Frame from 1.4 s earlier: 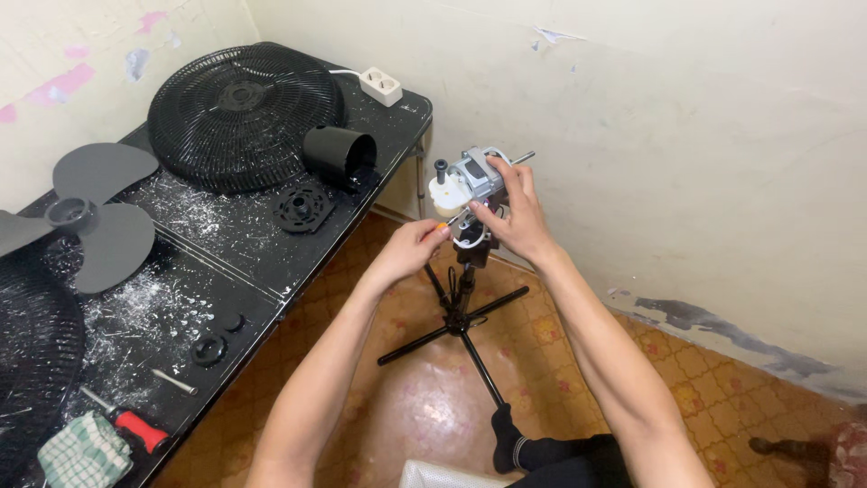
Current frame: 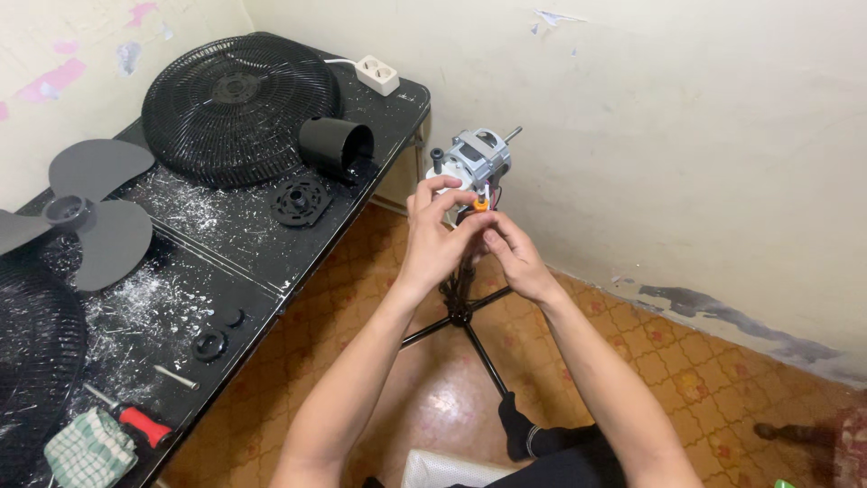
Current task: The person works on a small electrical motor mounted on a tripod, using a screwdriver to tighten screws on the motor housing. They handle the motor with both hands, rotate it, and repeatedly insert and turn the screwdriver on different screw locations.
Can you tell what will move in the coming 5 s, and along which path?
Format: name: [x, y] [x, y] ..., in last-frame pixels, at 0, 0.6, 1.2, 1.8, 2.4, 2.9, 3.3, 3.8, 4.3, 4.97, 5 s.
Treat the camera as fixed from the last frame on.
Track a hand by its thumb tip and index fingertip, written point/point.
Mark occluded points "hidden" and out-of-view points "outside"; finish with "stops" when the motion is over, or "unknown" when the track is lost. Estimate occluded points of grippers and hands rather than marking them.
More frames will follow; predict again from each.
orange and red screwdriver: [481, 207] [526, 236] [528, 236] [511, 225] [506, 214] [510, 222] [501, 229] [509, 237] [509, 214] [517, 218] [515, 220]
left hand: [486, 219]/[475, 201] [468, 184]/[461, 126] [498, 176]/[466, 130] [497, 168]/[470, 126] [492, 166]/[460, 123] [493, 172]/[462, 129] [492, 178]/[464, 134] [498, 180]/[470, 136] stops
right hand: [490, 234]/[474, 223] [533, 251]/[523, 253] [529, 247]/[535, 225] [512, 236]/[521, 210] [502, 215]/[506, 210] [505, 233]/[518, 215] [492, 244]/[503, 231] [498, 241]/[512, 221] [509, 230]/[518, 207] [515, 230]/[524, 223] [515, 230]/[524, 225]

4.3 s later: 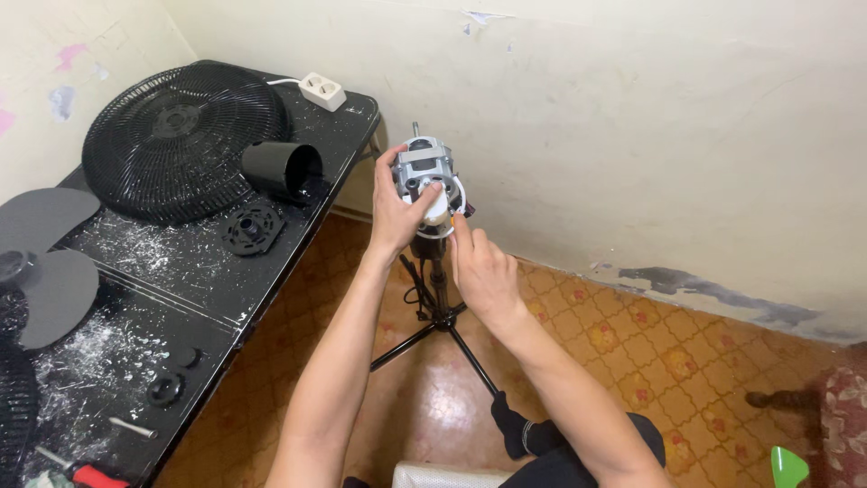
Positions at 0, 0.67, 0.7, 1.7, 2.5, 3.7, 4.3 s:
orange and red screwdriver: [454, 221] [463, 224] [462, 225] [452, 243] [264, 304] [134, 438] [142, 438]
left hand: [438, 186]/[402, 147] [440, 189]/[399, 150] [440, 189]/[400, 151] [402, 216]/[375, 184] [261, 319]/[248, 307] [120, 431]/[97, 433] [107, 367]/[110, 351]
right hand: [452, 239]/[459, 214] [460, 238]/[468, 230] [460, 238]/[469, 231] [450, 240]/[450, 232] [323, 292]/[317, 275] [261, 331]/[255, 318] [221, 310]/[210, 301]

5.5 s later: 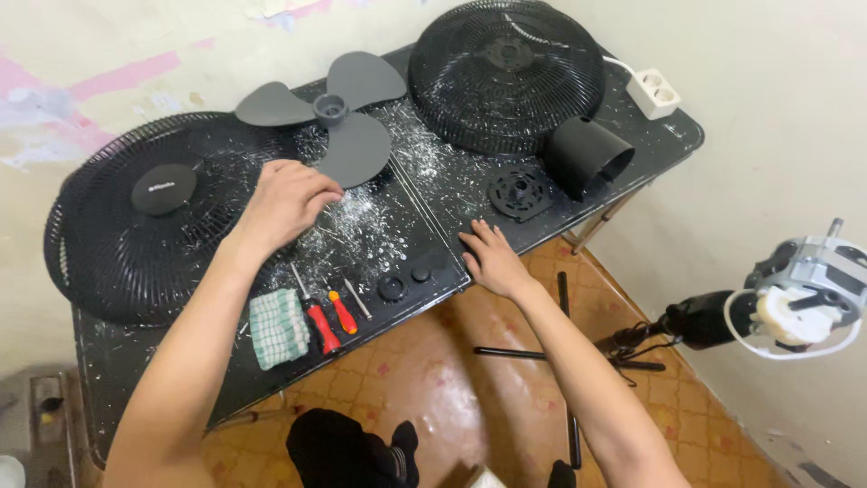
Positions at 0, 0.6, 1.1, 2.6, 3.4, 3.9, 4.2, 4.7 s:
small metal screw: [339, 192] [522, 244] [741, 327] [716, 327] [719, 383] [735, 370] [723, 356] [701, 323]
left hand: [336, 202]/[338, 200] [514, 242]/[519, 237] [717, 313]/[730, 317] [678, 257]/[785, 254] [709, 336]/[747, 338] [714, 367]/[717, 357] [708, 352]/[708, 350] [694, 325]/[694, 320]
right hand: [466, 256]/[463, 234] [651, 327]/[654, 306] [761, 344]/[783, 337] [811, 370]/[820, 337] [725, 404]/[748, 397] [737, 389]/[757, 381] [731, 376]/[748, 366] [749, 330]/[832, 264]

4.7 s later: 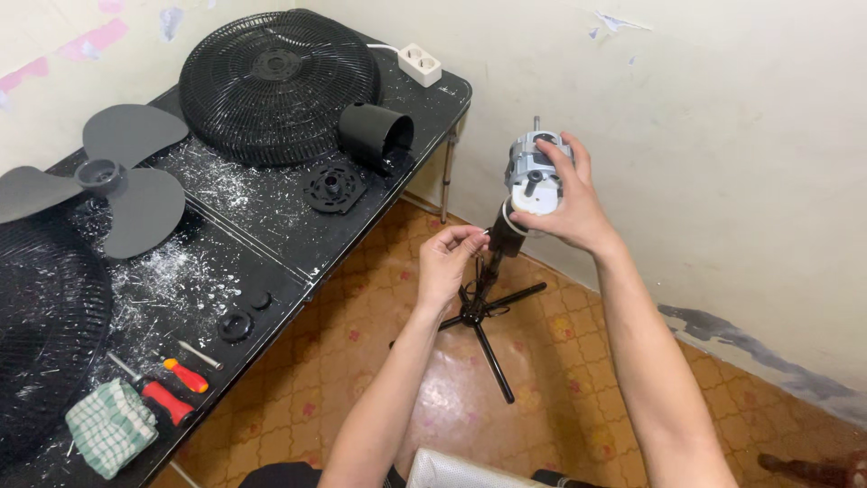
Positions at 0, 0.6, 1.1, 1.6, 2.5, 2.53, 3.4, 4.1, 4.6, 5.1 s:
silver fan motor on black stand: [536, 168] [551, 158] [550, 159] [552, 165] [565, 176] [564, 176] [538, 226] [535, 241] [560, 253] [556, 248]
small metal screw: [486, 232] [533, 197] [537, 194] hidden hidden hidden hidden hidden hidden hidden
left hand: [481, 236]/[482, 232] [529, 202]/[526, 197] [536, 200]/[530, 197] [542, 207]/[509, 145] [555, 214]/[551, 145] [554, 213]/[549, 144] [520, 259]/[528, 182] [508, 275]/[532, 200] [539, 290]/[524, 220] [550, 286]/[552, 283]
right hand: [514, 221]/[540, 144] [555, 218]/[553, 135] [554, 220]/[552, 137] [554, 226]/[552, 146] [502, 247]/[516, 209] [500, 247]/[512, 212] [520, 292]/[529, 260] [587, 264]/[600, 248] [584, 288]/[601, 280] [564, 310]/[568, 298]

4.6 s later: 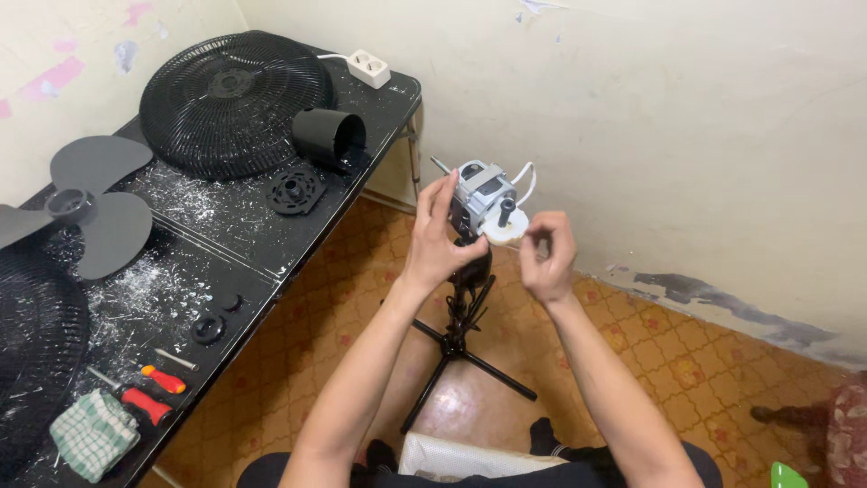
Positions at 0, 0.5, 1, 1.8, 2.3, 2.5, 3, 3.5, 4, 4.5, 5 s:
silver fan motor on black stand: [485, 197] [481, 193] [480, 192] [459, 203] [470, 171] [471, 163] [477, 170] [473, 176] [465, 199] [469, 195] [474, 198]
left hand: [483, 240]/[452, 174] [492, 235]/[489, 230] [491, 233]/[490, 229] [468, 244]/[417, 217] [478, 176]/[450, 144] [474, 167]/[450, 134] [485, 180]/[449, 138] [482, 192]/[425, 152] [467, 251]/[463, 242] [464, 251]/[475, 247] [405, 260]/[407, 256]
right hand: [527, 235]/[541, 224] [510, 257]/[510, 244] [506, 252]/[503, 233] [493, 230]/[499, 223] [497, 201]/[499, 198] [498, 197]/[498, 194] [502, 202]/[505, 200] [502, 204]/[499, 202] [504, 224]/[495, 215] [517, 220]/[499, 215] [510, 221]/[502, 219]

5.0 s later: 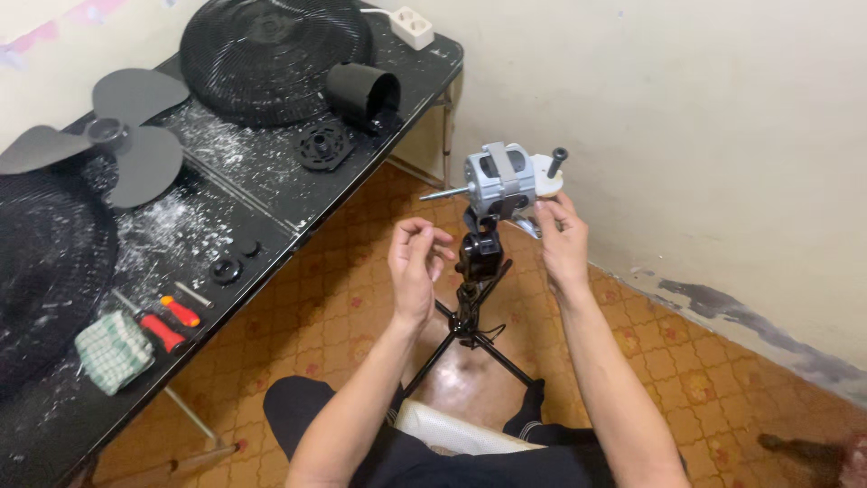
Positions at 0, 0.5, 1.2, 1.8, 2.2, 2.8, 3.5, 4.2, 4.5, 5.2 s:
orange and red screwdriver: [177, 310] [177, 310] [164, 319] [354, 267] [462, 221] [471, 170] [493, 232] [505, 221] [506, 222] [499, 216]
silver fan motor on black stand: [505, 178] [506, 181] [504, 189] [503, 188] [500, 181] [511, 154] [502, 161] [505, 160] [501, 158] [496, 159]
left hand: [426, 231]/[428, 227] [166, 284]/[159, 285] [173, 300]/[148, 312] [355, 252]/[368, 250] [452, 205]/[468, 200] [464, 155]/[473, 160] [475, 219]/[496, 213] [483, 211]/[508, 204] stops
right hand: [539, 206]/[530, 204] [538, 205]/[529, 208] [538, 206]/[526, 207] [540, 223]/[529, 213] [530, 220]/[523, 206] [522, 202]/[531, 179] [539, 212]/[525, 184] [546, 203]/[535, 188] [533, 193]/[529, 184] [516, 235]/[517, 221]

